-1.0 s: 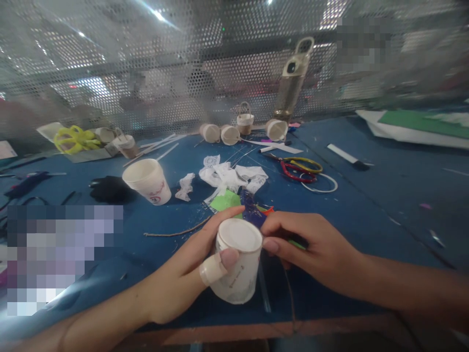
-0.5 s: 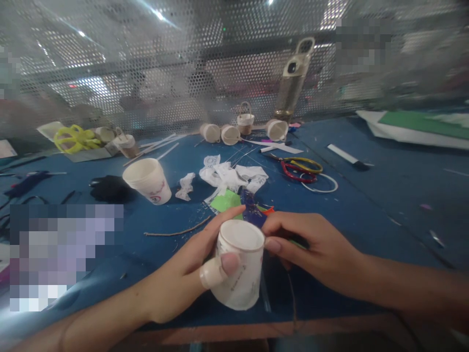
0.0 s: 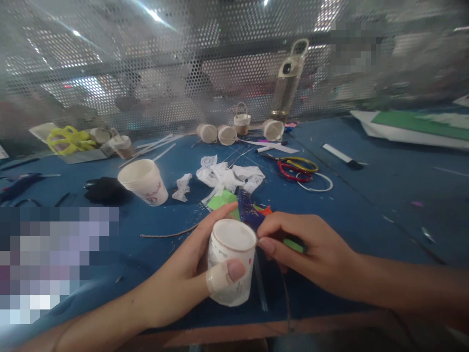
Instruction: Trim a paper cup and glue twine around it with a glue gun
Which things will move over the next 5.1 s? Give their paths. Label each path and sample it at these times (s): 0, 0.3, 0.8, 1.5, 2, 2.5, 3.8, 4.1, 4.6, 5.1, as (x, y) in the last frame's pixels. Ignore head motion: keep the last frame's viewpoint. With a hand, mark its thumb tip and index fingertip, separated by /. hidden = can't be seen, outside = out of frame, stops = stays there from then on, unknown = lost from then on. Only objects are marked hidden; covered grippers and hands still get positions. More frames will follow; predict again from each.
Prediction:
white printed paper cup: (232, 262) (234, 258) (216, 239) (191, 249) (179, 231) (195, 209) (205, 228) (200, 227) (196, 220) (198, 224)
brown twine: (284, 282) (287, 282) (263, 262) (226, 288) (212, 281) (221, 237) (230, 250) (224, 254) (220, 257) (223, 254)
blue glue gun: (250, 212) (250, 212) (250, 212) (256, 222) (265, 214) (286, 185) (260, 112) (270, 126) (282, 155) (284, 154)
light green paper strip: (224, 201) (224, 201) (224, 201) (224, 201) (243, 223) (246, 201) (235, 131) (224, 151) hidden hidden
crumpled white tissue: (237, 178) (237, 178) (237, 178) (237, 178) (237, 178) (234, 173) (214, 157) (229, 168) (217, 172) (217, 173)
left hand: (237, 259)/(232, 207) (236, 278)/(234, 209) (226, 245)/(219, 194) (188, 286)/(203, 202) (172, 244)/(191, 190) (197, 209)/(203, 186) (203, 244)/(220, 202) (198, 243)/(217, 200) (195, 219)/(214, 191) (197, 212)/(217, 192)
right hand: (258, 239)/(267, 253) (261, 243)/(264, 254) (263, 224)/(262, 229) (277, 231)/(271, 223) (286, 224)/(273, 215) (277, 199)/(286, 206) (244, 132)/(244, 138) (251, 149)/(248, 152) (261, 177)/(245, 181) (269, 176)/(252, 185)

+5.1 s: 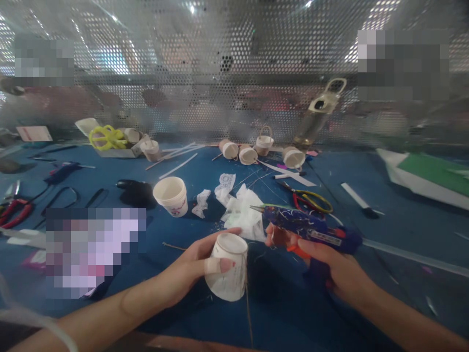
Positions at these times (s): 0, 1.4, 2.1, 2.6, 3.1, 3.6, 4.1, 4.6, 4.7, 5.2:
white printed paper cup: (227, 266) (228, 268) (226, 268) (228, 270) (228, 272) (228, 278) (229, 278) (228, 269) stops
brown twine: (247, 301) (247, 302) (245, 301) (248, 305) (248, 309) (245, 311) (245, 311) (248, 308) (249, 310) (265, 256)
blue glue gun: (311, 231) (299, 234) (292, 253) (292, 270) (276, 273) (273, 266) stops
light green paper strip: hidden (271, 225) (267, 237) (266, 257) (276, 256) stops
crumpled white tissue: (244, 214) (247, 214) (246, 211) (246, 212) (247, 212) (240, 200) (251, 173) (253, 185) stops
left hand: (232, 263)/(241, 232) (226, 271)/(240, 231) (223, 271)/(238, 230) (224, 273)/(241, 230) (225, 274)/(242, 231) (230, 283)/(247, 237) (230, 282)/(245, 242) (226, 272)/(238, 234) (225, 276)/(238, 234) (224, 268)/(239, 234)
right hand: (292, 235)/(273, 233) (284, 237)/(281, 228) (289, 255)/(285, 248) (304, 278)/(294, 272) (299, 295)/(290, 275) (247, 201)/(242, 209) (259, 190)/(247, 174) (277, 308)/(264, 290) (269, 345)/(247, 315) (273, 277)/(269, 298)

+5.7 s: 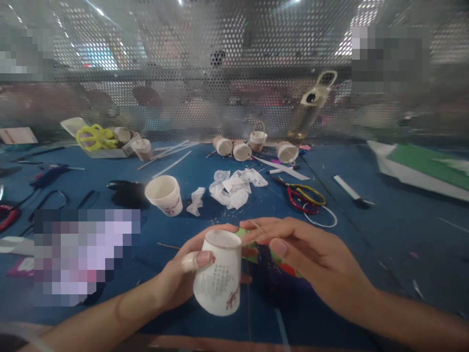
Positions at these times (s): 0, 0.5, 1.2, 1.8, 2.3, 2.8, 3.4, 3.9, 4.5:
white printed paper cup: (219, 272) (215, 285) (212, 280) (210, 293) (212, 273) (210, 246) (222, 291) (205, 258) (220, 290)
brown twine: (253, 235) (254, 285) (256, 261) (248, 238) (253, 229) (251, 243) (254, 228) (235, 269) (255, 235)
left hand: (210, 257)/(238, 232) (203, 264)/(240, 238) (197, 261)/(237, 234) (192, 271)/(240, 249) (199, 250)/(234, 232) (198, 222)/(222, 208) (209, 273)/(246, 246) (195, 236)/(223, 220) (207, 266)/(248, 246)
right hand: (269, 240)/(255, 246) (250, 268)/(250, 265) (275, 285)/(282, 316) (293, 217)/(283, 232) (262, 217)/(262, 228) (248, 292)/(242, 253) (257, 228)/(269, 229) (246, 284)/(231, 226) (255, 233)/(258, 186)

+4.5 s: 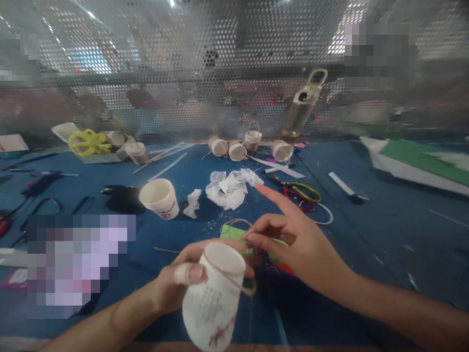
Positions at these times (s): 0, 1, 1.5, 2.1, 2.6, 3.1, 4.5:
white printed paper cup: (214, 295) (201, 246) (191, 238) (201, 237) (206, 243) (207, 246) (234, 241)
brown twine: (249, 237) (246, 282) (228, 283) (232, 277) (225, 281) (227, 283) (244, 290)
blue glue gun: (269, 273) (269, 273) (269, 273) (265, 271) (271, 251) (290, 226) (340, 238)
left hand: (200, 272)/(242, 248) (195, 222)/(217, 214) (178, 216)/(200, 203) (191, 216)/(209, 207) (202, 221)/(216, 216) (199, 225)/(213, 215) (229, 230)/(239, 207)
right hand: (249, 235)/(252, 187) (243, 268)/(241, 274) (281, 288)/(276, 275) (304, 281)/(274, 271) (311, 261)/(288, 257) (278, 233)/(284, 232) (288, 237)/(305, 249)

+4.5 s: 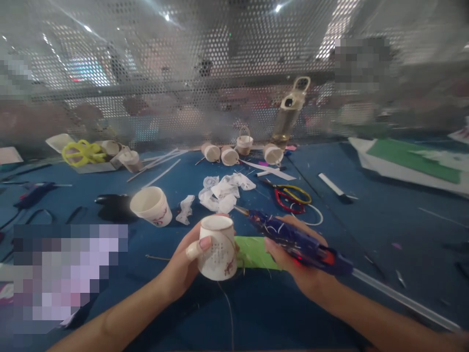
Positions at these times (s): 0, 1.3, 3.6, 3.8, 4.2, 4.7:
white printed paper cup: (218, 247) (209, 245) stops
brown twine: (226, 295) (218, 286) stops
blue glue gun: (297, 242) (288, 272) hidden hidden (292, 280) (293, 277)
left hand: (210, 236)/(224, 213) (203, 244)/(210, 218) (213, 249)/(209, 218) (212, 248)/(209, 217) (211, 247)/(209, 216) (206, 244)/(211, 217)
right hand: (267, 242)/(282, 253) (263, 268)/(277, 270) unknown

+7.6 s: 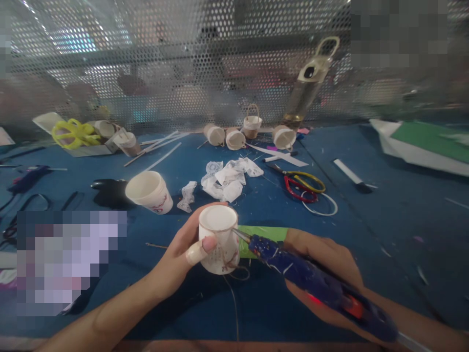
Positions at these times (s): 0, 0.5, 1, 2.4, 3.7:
white printed paper cup: (218, 240) (219, 239) (217, 233) (210, 241) (225, 251)
brown twine: (232, 286) (232, 287) (229, 285) (225, 291) (251, 252)
blue glue gun: (315, 278) (315, 280) (313, 277) (260, 242) (258, 233)
left hand: (207, 234)/(221, 209) (209, 233)/(221, 204) (213, 234)/(218, 204) (201, 233)/(215, 208) (234, 256)/(229, 223)

